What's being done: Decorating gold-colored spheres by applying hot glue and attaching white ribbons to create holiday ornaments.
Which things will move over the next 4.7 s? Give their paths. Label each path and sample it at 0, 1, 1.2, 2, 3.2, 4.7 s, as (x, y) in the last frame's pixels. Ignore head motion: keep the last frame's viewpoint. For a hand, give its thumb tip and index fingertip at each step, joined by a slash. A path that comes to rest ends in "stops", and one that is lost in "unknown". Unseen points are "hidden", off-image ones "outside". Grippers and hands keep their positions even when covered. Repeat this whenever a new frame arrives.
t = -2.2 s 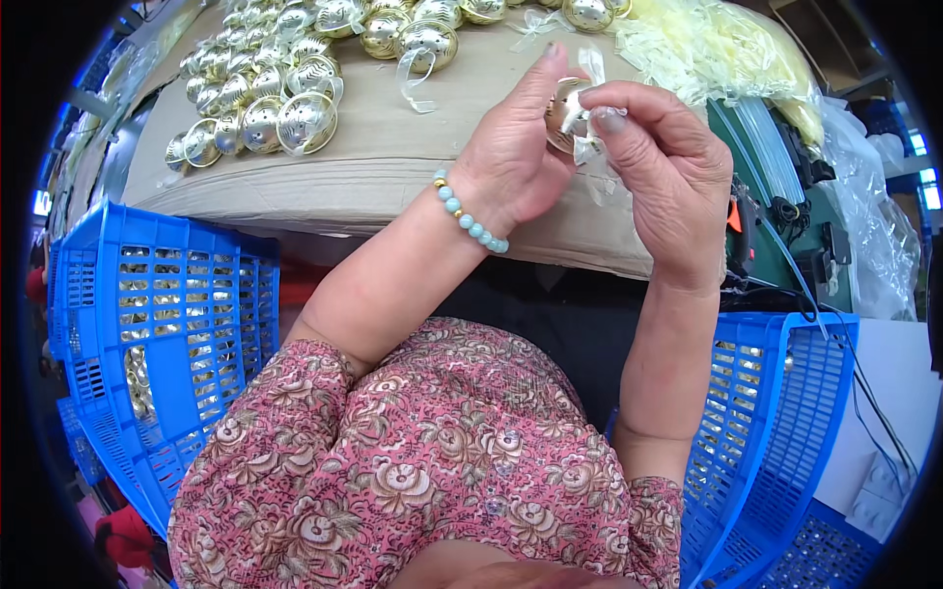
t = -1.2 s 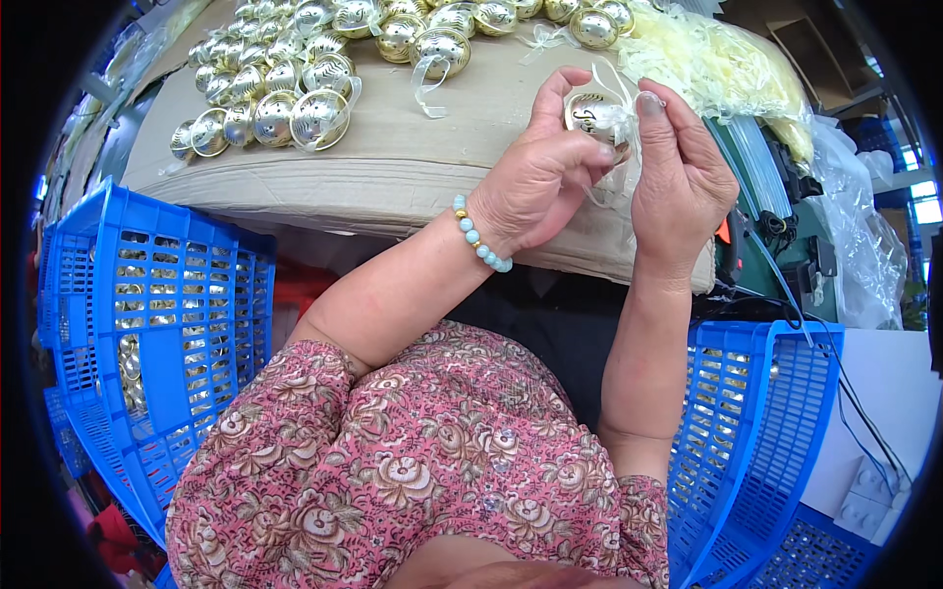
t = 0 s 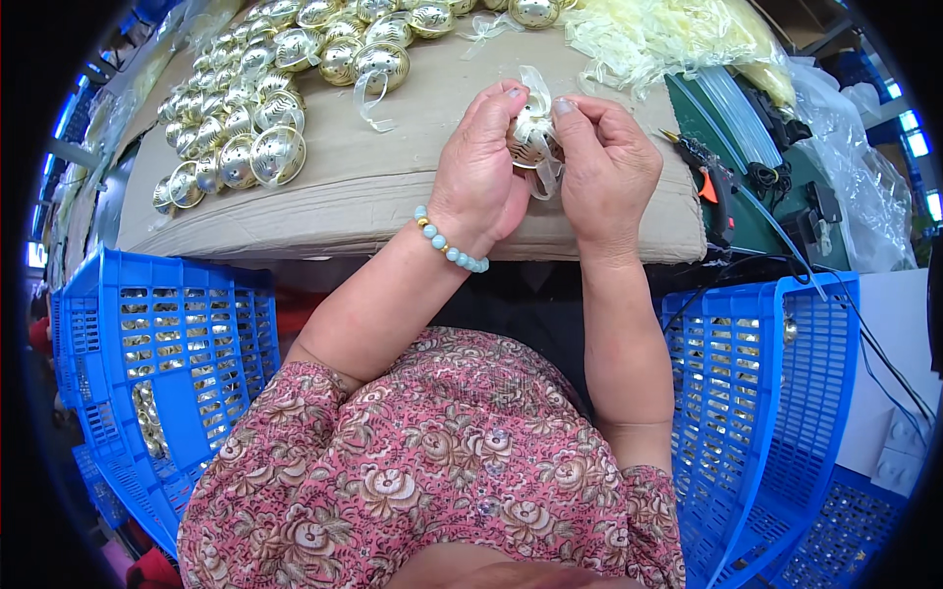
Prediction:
gold ornament sphere: (532, 137) (601, 46) (711, 66) hidden hidden hidden
gold ornament sphere: (382, 66) (382, 66) (382, 66) (391, 50) (471, 77) (569, 185)
sheer white ribbon bow: hidden (606, 123) (581, 126) (545, 109) stops
left hand: (511, 92)/(525, 88) (591, 116)/(593, 92) (572, 111)/(569, 91) (402, 73)/(394, 58) (439, 27)/(491, 47) (554, 129)/(597, 138)
right hand: (562, 107)/(560, 104) (609, 51)/(651, 46) (723, 77)/(755, 85) (770, 235)/(757, 227) (567, 173)/(565, 144) (624, 115)/(637, 92)

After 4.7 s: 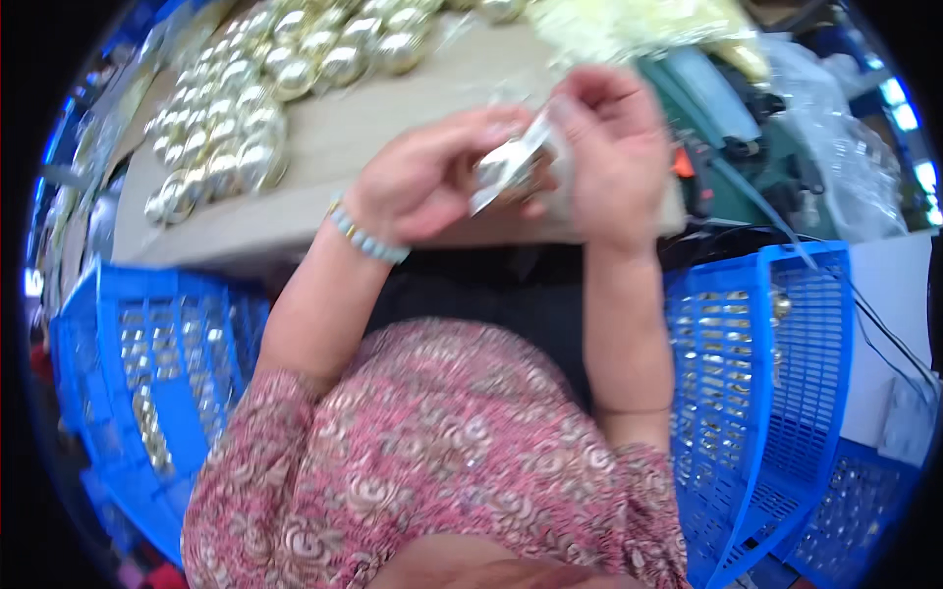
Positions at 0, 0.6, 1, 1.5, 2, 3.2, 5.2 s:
gold ornament sphere: (510, 169) (494, 172) (463, 115) (466, 100) (479, 102) (467, 176) (502, 159)
black glue gun with orange trigger: (690, 162) (690, 162) (666, 145) (611, 122) (593, 120) (669, 144) (669, 144)
sheer white ribbon bow: (571, 185) (571, 185) (571, 185) (571, 185) (571, 185) (571, 185) (525, 160)
left hand: (497, 121)/(542, 125) (502, 144)/(521, 155) (445, 72)/(470, 76) (445, 60)/(467, 65) (457, 61)/(477, 66) (450, 128)/(485, 128) (509, 127)/(525, 123)
right hand: (562, 98)/(573, 75) (582, 134)/(591, 119) (674, 159)/(691, 179) (628, 153)/(623, 137) (604, 144)/(593, 128) (596, 199)/(590, 184) (539, 168)/(549, 150)

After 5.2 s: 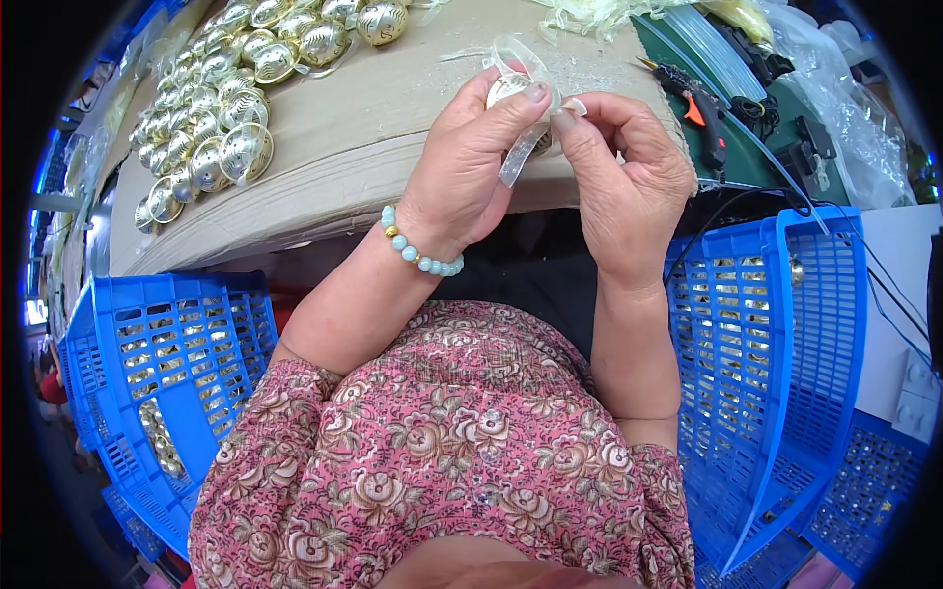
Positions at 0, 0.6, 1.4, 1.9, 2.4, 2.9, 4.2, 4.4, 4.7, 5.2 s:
gold ornament sphere: (520, 112) (540, 132) (607, 121) hidden hidden hidden hidden hidden hidden hidden
gold ornament sphere: (382, 19) (382, 19) (382, 19) (390, 10) (514, 33) (555, 86) (503, 129) (475, 99) (464, 87) (476, 82)
black glue gun with orange trigger: (695, 103) (695, 103) (695, 103) (695, 103) (695, 103) (695, 103) (692, 98) (692, 98) (727, 86) (605, 89)
sheer white ribbon bow: (545, 115) (562, 125) (607, 92) hidden hidden hidden hidden hidden hidden hidden
left hand: (527, 76)/(543, 74) (543, 92)/(551, 81) (572, 84)/(612, 78) (396, 21)/(372, 4) (506, 9)/outside (495, 20)/(582, 57) (513, 83)/(530, 91) (472, 56)/(492, 65) (445, 47)/(464, 51) (450, 42)/(474, 46)
right hand: (561, 122)/(572, 103) (586, 123)/(584, 118) (559, 148)/(627, 99) (836, 256)/(860, 269) (521, 66)/(533, 6) (586, 133)/(585, 45) (664, 80)/(670, 69) (701, 124)/(723, 133) (722, 129)/(727, 113) (621, 145)/(607, 99)

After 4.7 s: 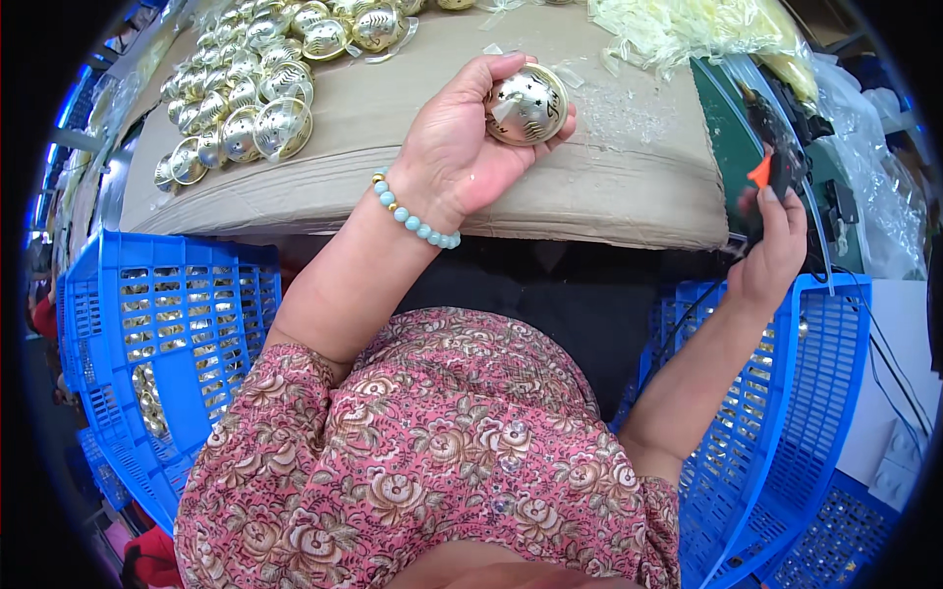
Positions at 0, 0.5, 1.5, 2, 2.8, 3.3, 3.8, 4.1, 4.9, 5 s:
gold ornament sphere: (526, 105) (539, 102) (484, 95) (442, 92) (536, 189) (544, 164) (564, 146) (563, 155) (568, 175) (568, 175)
black glue gun with orange trigger: (774, 147) (670, 140) (720, 146) (728, 159) stops
sheer white ribbon bow: (549, 78) (549, 78) (549, 78) (571, 64) (589, 187) (603, 155) (570, 157) (593, 154) (577, 155) (577, 153)
left hand: (512, 58)/(531, 66) (518, 54)/(541, 63) (465, 52)/(486, 61) (424, 60)/(457, 51) (536, 136)/(580, 144) (549, 117)/(582, 117) (510, 66)/(581, 99) (567, 111)/(585, 106) (560, 117)/(573, 118) (561, 118)/(576, 121)
right hand: (760, 187)/(767, 172) (672, 196)/(663, 145) (745, 168)/(750, 180) (591, 67)/(594, 59) (611, 201)/(624, 159) (627, 154)/(627, 136) (580, 154)/(583, 130) (600, 149)/(610, 126) (598, 145)/(600, 143) (598, 140)/(597, 140)

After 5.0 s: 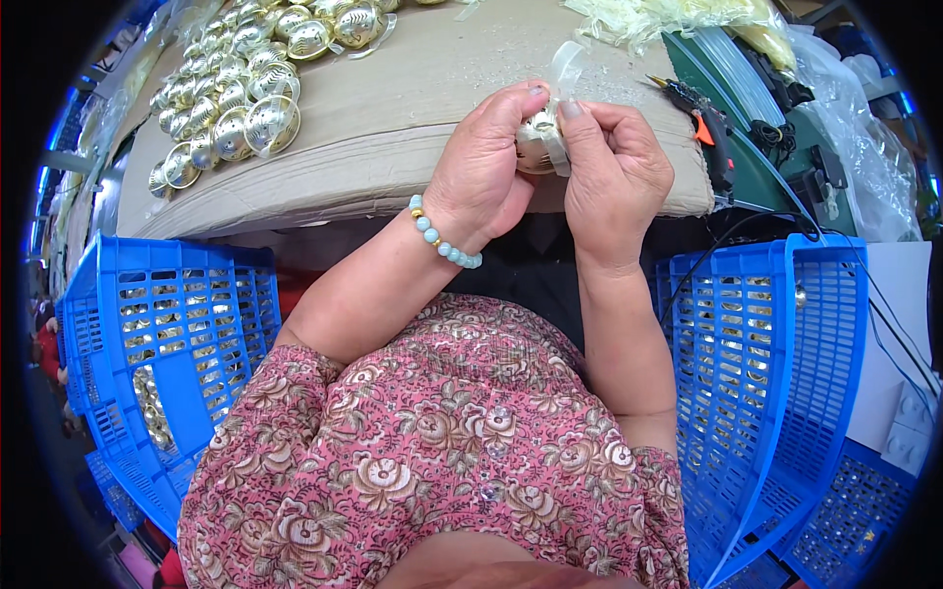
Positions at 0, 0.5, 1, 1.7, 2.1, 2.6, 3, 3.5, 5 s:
gold ornament sphere: (542, 138) (554, 129) (834, 290) hidden hidden hidden hidden hidden hidden
gold ornament sphere: (271, 125) (271, 125) (271, 125) (413, 69) (510, 100) (529, 130) (494, 80) (498, 67) (501, 74)
black glue gun with orange trigger: (704, 124) (704, 124) (704, 124) (704, 124) (704, 124) (704, 124) (703, 116) (663, 104) (663, 88)
sheer white ribbon bow: (553, 124) (559, 123) (847, 283) hidden hidden hidden hidden hidden hidden
left hand: (535, 93)/(550, 95) (515, 78)/(557, 87) (253, 98)/(258, 90) (382, 47)/(422, 50) (479, 63)/(527, 77) (550, 91)/(572, 112) (488, 42)/(516, 52) (475, 26)/(525, 40) (467, 36)/(517, 49)
right hand: (571, 110)/(571, 111) (531, 154)/(610, 77) (835, 272)/(858, 287) (535, 78)/(526, 48) (566, 63)/(557, 40) (558, 65)/(557, 53) (705, 128)/(736, 139) (671, 144)/(674, 108) (656, 112)/(655, 112)

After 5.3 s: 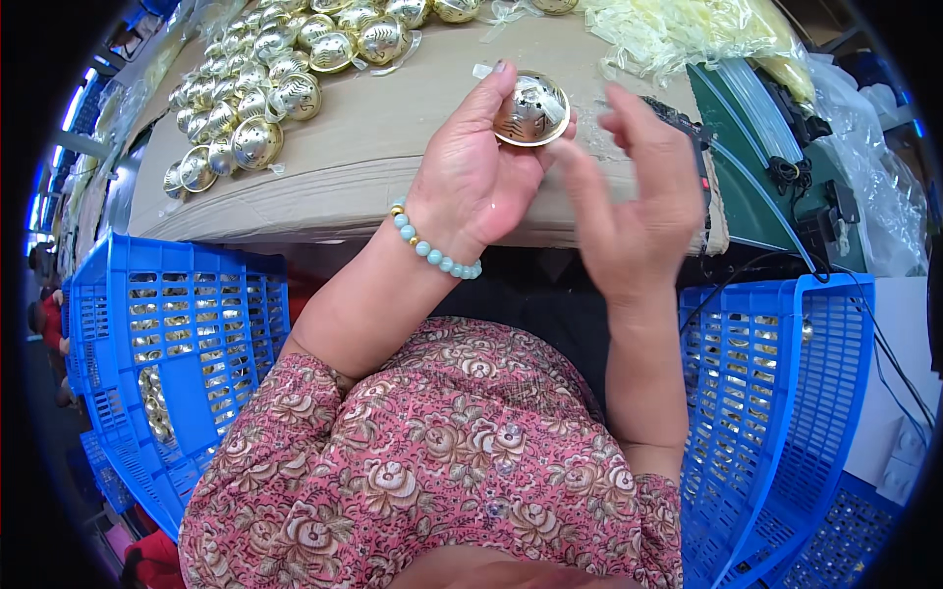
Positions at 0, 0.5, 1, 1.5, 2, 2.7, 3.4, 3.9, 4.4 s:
gold ornament sphere: (529, 109) (500, 102) (505, 102) (493, 90) (458, 92) (503, 153) (502, 126) (520, 125) (524, 134)
sheer white ribbon bow: hidden hidden hidden hidden (590, 115) (575, 146) (532, 237) (548, 123) (551, 127)
left hand: (494, 69)/(532, 82) (467, 64)/(496, 73) (482, 59)/(507, 68) (472, 47)/(504, 55) (422, 39)/(485, 40) (515, 127)/(540, 118) (482, 64)/(529, 84) (491, 80)/(544, 86) (519, 101)/(543, 96)
right hand: (588, 132)/(612, 111) (537, 115)/(538, 107) (536, 116)/(540, 111) (619, 74)/(642, 87) (628, 103)/(620, 92) (619, 158)/(612, 128) (543, 199)/(545, 182) (572, 115)/(577, 113) (567, 116)/(575, 116)

